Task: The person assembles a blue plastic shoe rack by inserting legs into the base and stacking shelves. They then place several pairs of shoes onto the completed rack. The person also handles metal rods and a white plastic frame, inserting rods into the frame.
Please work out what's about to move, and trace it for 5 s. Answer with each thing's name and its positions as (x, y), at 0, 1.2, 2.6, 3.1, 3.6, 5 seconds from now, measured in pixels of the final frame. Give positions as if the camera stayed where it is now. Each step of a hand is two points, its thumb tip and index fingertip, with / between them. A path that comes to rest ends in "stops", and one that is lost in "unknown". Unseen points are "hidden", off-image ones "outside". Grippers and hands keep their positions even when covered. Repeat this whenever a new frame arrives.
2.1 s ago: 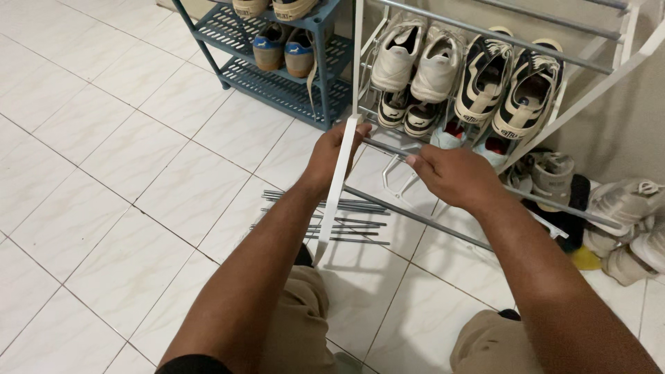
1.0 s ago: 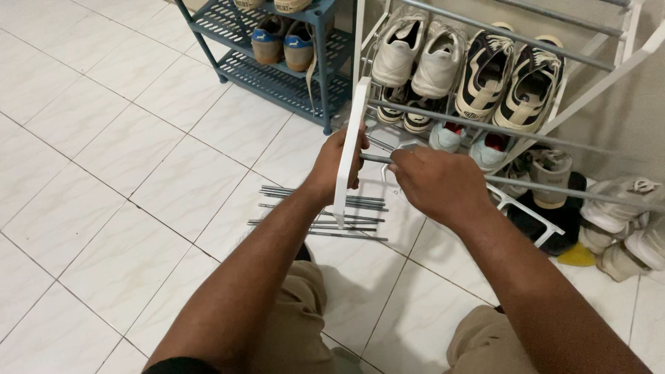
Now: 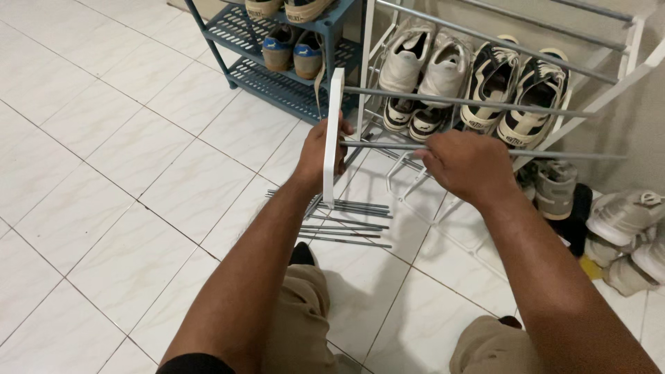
white plastic side frame: (332, 140) (294, 132) (238, 94) (236, 89) (255, 89) (373, 99)
gray metal rod: (473, 103) (406, 119) (285, 103) (290, 101) (326, 132) hidden
gray metal rod: (483, 151) (400, 152) (293, 128) (296, 126) (332, 141) hidden
gray metal rod: hidden hidden (286, 114) (296, 116) (184, 112) (509, 204)
left hand: (336, 114)/(349, 134) (292, 102)/(317, 119) (238, 125)/(228, 114) (237, 125)/(227, 113) (258, 119)/(247, 103) (368, 126)/(365, 100)
right hand: (419, 155)/(435, 153) (425, 166)/(446, 166) (320, 202)/(311, 191) (322, 206)/(315, 198) (308, 227)/(294, 215) (391, 144)/(397, 136)

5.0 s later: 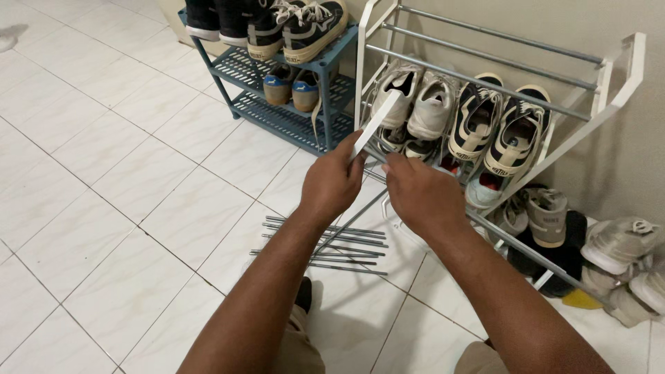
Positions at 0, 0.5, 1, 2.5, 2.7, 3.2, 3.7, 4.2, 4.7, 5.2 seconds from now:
white plastic side frame: (369, 130) (367, 132) (376, 137) (303, 107) (293, 105) (299, 108) (347, 117) (358, 131) (346, 141) (351, 120)
gray metal rod: hidden hidden hidden (381, 156) (377, 154) (375, 185) (391, 199) (410, 216) (399, 213) (450, 144)
gray metal rod: hidden hidden hidden (391, 165) (385, 163) (384, 174) (446, 200) (435, 212) (424, 225) (401, 215)
gray metal rod: (488, 229) (488, 234) (436, 225) (386, 173) (384, 171) (385, 178) (437, 202) (429, 203) (424, 199) (416, 166)
left hand: (364, 154)/(362, 131) (364, 153)/(364, 133) (368, 159)/(367, 135) (301, 132)/(297, 113) (291, 128)/(286, 110) (292, 133)/(290, 113) (346, 148)/(335, 122) (352, 154)/(347, 132) (348, 162)/(348, 134) (313, 136)/(331, 129)
right hand: (386, 172)/(391, 164) (381, 168)/(388, 167) (386, 164)/(379, 176) (388, 175)/(402, 172) (395, 174)/(412, 178) (391, 183)/(403, 198) (371, 166)/(386, 167) (381, 168)/(395, 193) (386, 179)/(393, 166) (388, 161)/(395, 164)

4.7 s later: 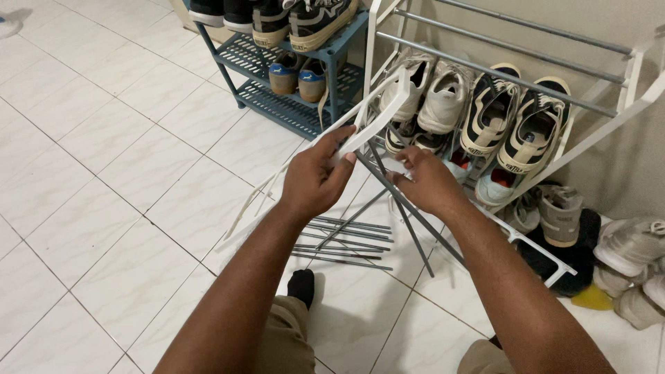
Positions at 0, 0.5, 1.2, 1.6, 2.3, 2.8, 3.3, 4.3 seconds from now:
white plastic side frame: (348, 135) (354, 113) (321, 136) (326, 126) (245, 122) (245, 131) (236, 122) (253, 138)
gray metal rod: (401, 210) (455, 140) (427, 161) (436, 138) (352, 119) (364, 130) (398, 111) (353, 137)
gray metal rod: (426, 223) (403, 213) (396, 229) (397, 224) (330, 204) (335, 221) (376, 214) (331, 219)
gray metal rod: (426, 197) (419, 163) (399, 184) (407, 181) (325, 160) (344, 177) (357, 162) (335, 178)
left hand: (350, 158)/(350, 128) (314, 130)/(333, 123) (335, 137)/(345, 136) (323, 133)/(334, 141) (248, 122)/(255, 133) (238, 129)/(255, 137) (245, 117)/(257, 125) (262, 135)/(266, 148)
right hand: (390, 174)/(397, 162) (392, 157)/(399, 160) (378, 172)/(384, 189) (387, 175)/(397, 166) (424, 186)/(434, 174) (432, 181)/(440, 162) (499, 154)/(499, 150) (476, 227)/(480, 206)

